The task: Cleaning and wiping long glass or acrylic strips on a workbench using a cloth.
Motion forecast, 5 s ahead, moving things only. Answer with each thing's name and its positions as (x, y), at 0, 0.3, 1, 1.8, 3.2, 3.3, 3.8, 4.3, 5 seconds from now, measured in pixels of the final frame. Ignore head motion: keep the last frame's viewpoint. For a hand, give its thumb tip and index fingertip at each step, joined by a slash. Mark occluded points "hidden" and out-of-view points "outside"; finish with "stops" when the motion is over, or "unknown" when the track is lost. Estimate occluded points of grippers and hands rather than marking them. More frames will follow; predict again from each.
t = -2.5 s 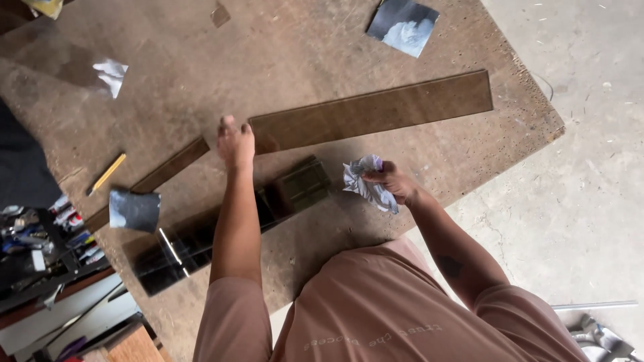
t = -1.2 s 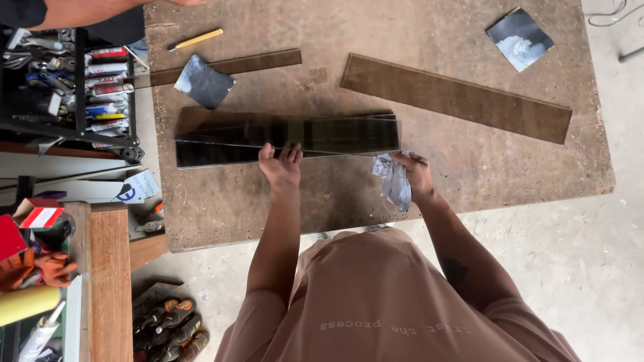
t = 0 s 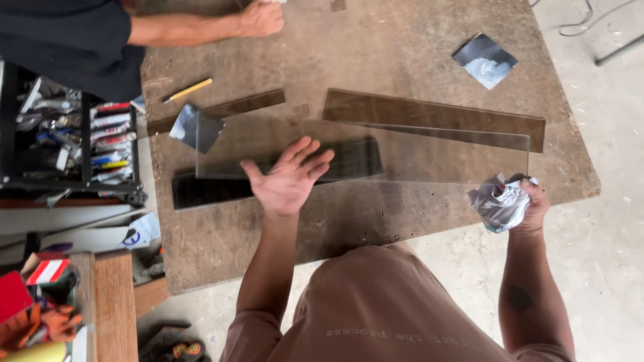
white and purple cloth: (500, 204) (524, 207) (511, 213) (412, 194) (326, 225) (305, 250) (294, 242) (340, 235) (467, 187)
long tinted glass strip: (362, 149) (378, 188) (380, 203) (397, 201) (395, 207) (391, 213) (391, 206) (396, 208) (390, 216)
left hand: (240, 164)/(302, 136) (244, 177)/(322, 170) (280, 221)/(325, 196) (305, 245)/(344, 202) (262, 230)/(317, 218) (263, 226)/(317, 215) (259, 227)/(305, 216) (268, 222)/(317, 215) (290, 247)/(315, 230)
right hand: (523, 182)/(512, 181) (544, 190)/(537, 192) (512, 188)/(497, 186) (420, 190)/(420, 189) (310, 261)/(307, 234) (293, 276)/(294, 253) (278, 267)/(286, 249) (339, 239)/(345, 216) (449, 187)/(453, 170)

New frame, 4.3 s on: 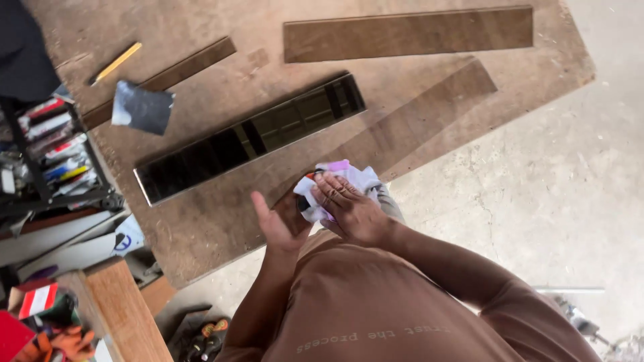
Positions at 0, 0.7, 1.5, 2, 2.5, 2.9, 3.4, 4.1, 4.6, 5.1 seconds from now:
white and purple cloth: (335, 191) (457, 107) (478, 96) (433, 120) (456, 82) (463, 87) (458, 90) (458, 82) (397, 130) (352, 186)
left hand: (255, 198)/(305, 176) (285, 218)/(307, 193) (289, 225)/(303, 191) (287, 226)/(298, 192) (285, 228)/(297, 193) (284, 226)/(296, 191) (284, 227)/(297, 194) (288, 218)/(301, 188) (256, 201)/(302, 183) (254, 199)/(310, 181)
right hand: (335, 195)/(336, 170) (438, 111)/(438, 92) (450, 99)/(470, 83) (417, 123)/(430, 104) (430, 85)/(445, 60) (441, 88)/(452, 65) (436, 95)/(440, 86) (435, 88)/(445, 68) (368, 150)/(378, 120) (337, 219)/(327, 194)

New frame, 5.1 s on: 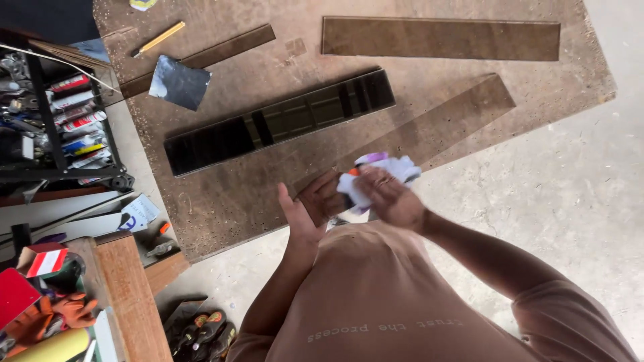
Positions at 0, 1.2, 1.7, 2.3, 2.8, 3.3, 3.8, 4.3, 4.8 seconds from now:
white and purple cloth: (375, 179) (419, 157) (421, 136) (540, 76) (615, 55) (434, 123) (348, 159) (463, 108) (506, 101)
long tinted glass strip: (404, 149) (458, 134) (448, 134) (431, 142) (432, 144) (438, 125) (415, 134) (418, 135) (414, 145)
left hand: (279, 182)/(333, 171) (361, 203)/(385, 178) (355, 198)/(363, 188) (329, 206)/(323, 206) (338, 211)/(343, 196) (340, 187)/(347, 164) (299, 150)/(335, 144) (316, 150)/(318, 154) (308, 162)/(325, 171)
right hand: (357, 209)/(350, 184) (420, 168)/(394, 162) (407, 164)/(396, 145) (522, 90)/(513, 78) (594, 61)/(604, 39) (412, 149)/(417, 113) (338, 201)/(322, 175) (434, 111)/(437, 93) (482, 103)/(487, 90)

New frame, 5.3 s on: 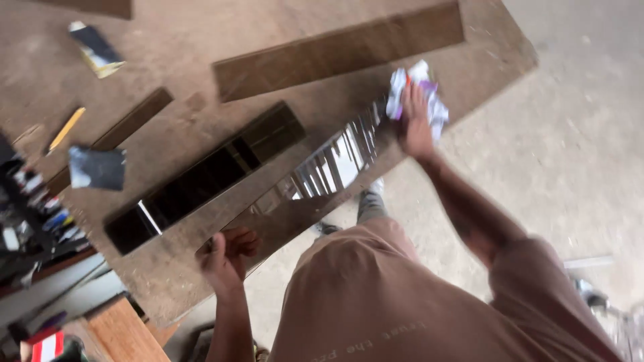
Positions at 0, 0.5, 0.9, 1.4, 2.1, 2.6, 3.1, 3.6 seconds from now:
white and purple cloth: (417, 101) (255, 226) (330, 209) (375, 173) (354, 89) (344, 80) (367, 115) (335, 141)
long tinted glass strip: (324, 173) (326, 168) (331, 163) (329, 159) (335, 58) (329, 57) (340, 57) (329, 46)
left hand: (218, 232)/(243, 228) (184, 229)/(226, 216) (204, 217)/(247, 207) (231, 211)/(247, 203) (204, 62)/(219, 74) (206, 56)/(222, 68) (206, 54)/(202, 61) (218, 106)/(210, 88)
right hand: (395, 116)/(402, 85) (251, 264)/(227, 238) (345, 223)/(331, 220) (391, 139)/(374, 145) (360, 61)/(352, 56) (349, 48)/(343, 44) (379, 120)/(353, 99) (315, 129)/(323, 135)

